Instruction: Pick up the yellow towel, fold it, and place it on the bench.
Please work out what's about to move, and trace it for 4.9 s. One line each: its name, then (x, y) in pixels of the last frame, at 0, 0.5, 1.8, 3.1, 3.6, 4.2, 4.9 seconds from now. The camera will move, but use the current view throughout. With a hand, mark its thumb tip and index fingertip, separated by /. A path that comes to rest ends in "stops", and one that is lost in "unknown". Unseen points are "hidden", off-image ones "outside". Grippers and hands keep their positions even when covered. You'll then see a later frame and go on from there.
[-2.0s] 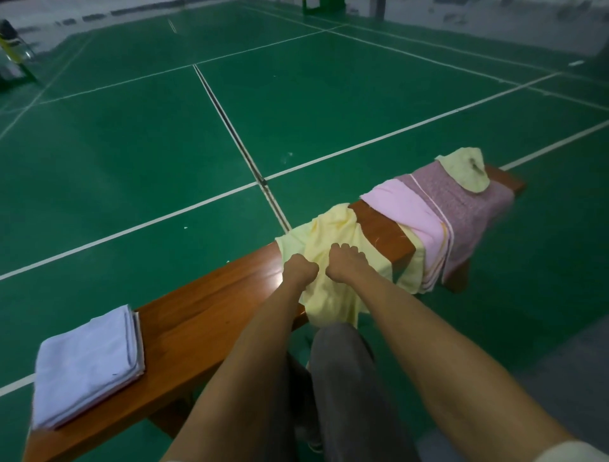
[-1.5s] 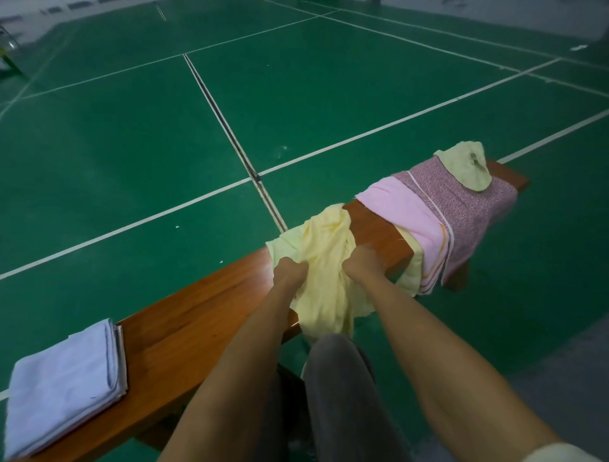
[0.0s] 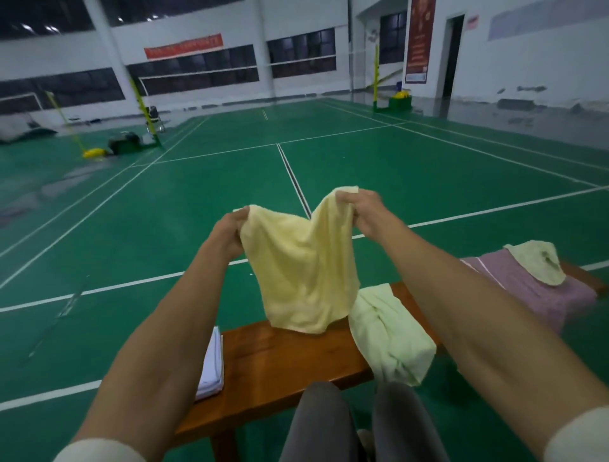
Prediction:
yellow towel: (303, 269) (297, 272) (310, 259) (307, 257) (293, 249) (297, 334) (304, 353)
left hand: (253, 214)/(258, 220) (232, 222)/(233, 226) (234, 203)/(238, 200) (225, 212)/(230, 218) (217, 216)/(221, 218) (220, 353)/(215, 360) (231, 334)/(226, 337)
right hand: (335, 201)/(338, 201) (356, 198)/(354, 199) (367, 191)/(371, 188) (373, 195)/(369, 199) (354, 202)/(353, 199) (380, 332)/(376, 325) (368, 318)/(371, 315)

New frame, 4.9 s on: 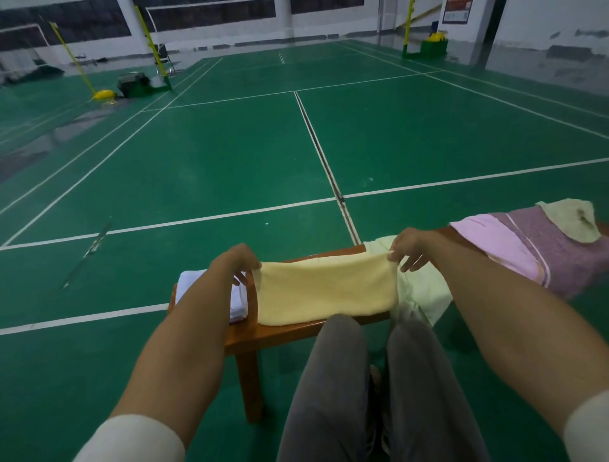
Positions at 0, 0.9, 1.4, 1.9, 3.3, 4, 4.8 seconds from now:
yellow towel: (326, 289) (323, 282) (323, 285) (330, 278) (349, 280) stops
left hand: (256, 267)/(252, 270) (258, 253)/(257, 261) (265, 269)/(261, 272) (283, 275)/(276, 277) (340, 246)/(331, 250) (367, 257)/(360, 260) (352, 264)/(333, 273)
right hand: (392, 260)/(394, 258) (378, 243)/(380, 243) (371, 257)/(373, 248) (280, 287)/(285, 278) (341, 272)/(343, 272) (371, 278)/(378, 278) (359, 269)/(369, 270)

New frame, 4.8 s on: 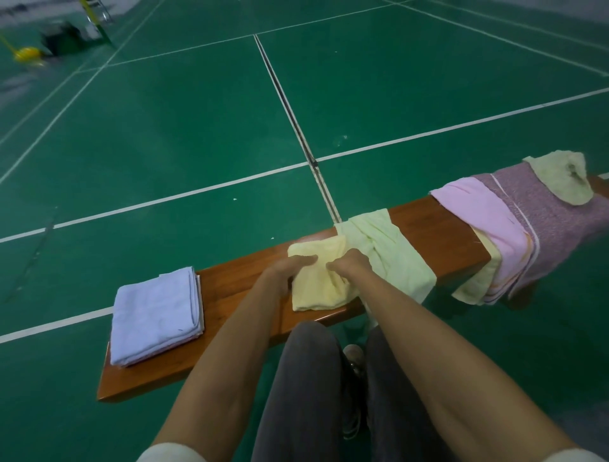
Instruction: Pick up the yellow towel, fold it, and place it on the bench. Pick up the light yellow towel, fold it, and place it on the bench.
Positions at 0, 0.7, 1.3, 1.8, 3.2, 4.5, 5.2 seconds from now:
yellow towel: (320, 275) (270, 270) (185, 284) (145, 296) (152, 307) (140, 307) (140, 307)
left hand: (321, 258)/(301, 267) (256, 244)/(251, 257) (161, 271)/(157, 271) (112, 288)/(115, 284) (146, 306)/(138, 283) (200, 253)/(204, 248) (338, 234)/(336, 238)
right hand: (329, 263)/(342, 262) (280, 261)/(285, 259) (215, 273)/(217, 244) (178, 280)/(166, 255) (150, 304)/(155, 274) (215, 257)/(212, 244) (351, 239)/(345, 229)

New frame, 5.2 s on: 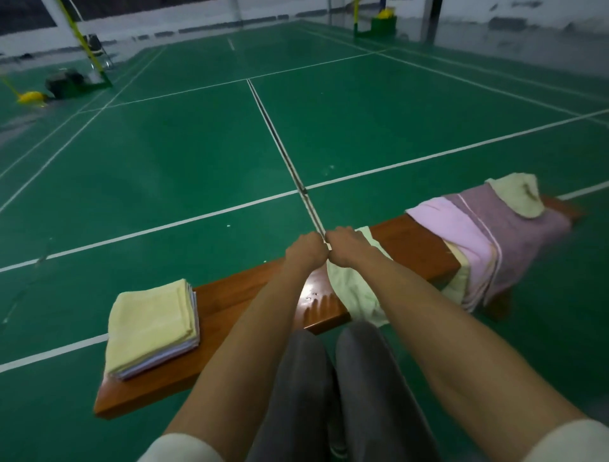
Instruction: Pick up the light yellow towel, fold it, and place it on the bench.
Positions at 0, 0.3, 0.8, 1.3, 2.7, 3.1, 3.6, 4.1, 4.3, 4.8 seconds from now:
light yellow-green towel: (354, 284) (354, 284) (361, 273) (358, 268) (291, 232) (277, 240) (283, 277) (278, 229) (284, 235) (285, 229)
left hand: (322, 246)/(320, 250) (342, 259)/(340, 263) (351, 269)/(340, 270) (331, 233)/(325, 236) (219, 208)/(221, 203) (221, 191)/(223, 203) (218, 194)/(229, 196) (198, 196)/(200, 196) (209, 207)/(209, 204) (206, 206)/(218, 183)
right hand: (334, 250)/(329, 242) (362, 259)/(361, 250) (368, 267)/(382, 252) (380, 234)/(380, 234) (349, 184)/(345, 186) (318, 184)/(322, 197) (344, 249)/(332, 246) (324, 174)/(322, 181) (331, 180)/(325, 178) (336, 174)/(336, 160)

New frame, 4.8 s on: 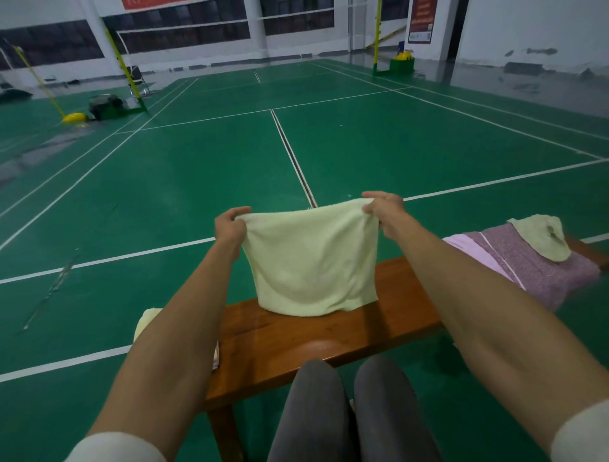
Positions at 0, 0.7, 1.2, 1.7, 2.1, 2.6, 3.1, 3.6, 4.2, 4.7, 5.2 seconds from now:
light yellow-green towel: (311, 259) (312, 237) (324, 239) (318, 231) (328, 229) (324, 234) (315, 236) (322, 311) (328, 325) (327, 315) (325, 310)
left hand: (238, 232)/(250, 211) (229, 205)/(239, 186) (244, 195)/(245, 192) (232, 188)/(243, 179) (241, 193)/(235, 192) (246, 196)/(249, 192) (249, 203)/(249, 201) (252, 318)/(250, 319) (259, 308)/(254, 307) (258, 290)/(257, 292) (258, 282)/(256, 288)
right hand: (362, 209)/(363, 196) (374, 189)/(372, 177) (384, 181)/(384, 179) (382, 178)/(386, 168) (395, 166)/(397, 170) (404, 181)/(397, 185) (392, 190)/(380, 188) (405, 289)/(397, 288) (400, 298)/(396, 296) (393, 280)/(393, 279) (386, 271)/(387, 273)

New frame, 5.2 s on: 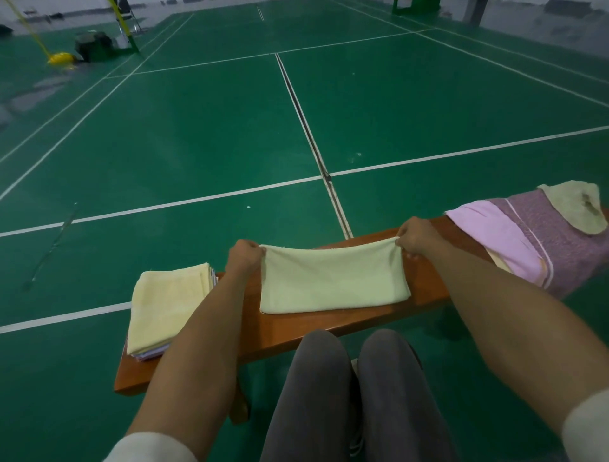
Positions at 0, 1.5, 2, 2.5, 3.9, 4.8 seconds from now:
light yellow-green towel: (333, 278) (337, 277) (344, 276) (358, 280) (370, 278) (368, 276)
left hand: (261, 247)/(259, 253) (285, 275)/(274, 277) (291, 261)/(285, 274) (317, 240)/(313, 248) (379, 238)/(372, 251) (345, 245)/(327, 244)
right hand: (402, 240)/(402, 242) (255, 302)/(272, 277) (287, 281)/(291, 281) (324, 265)/(325, 265) (387, 277)/(390, 272) (383, 257)/(392, 258)

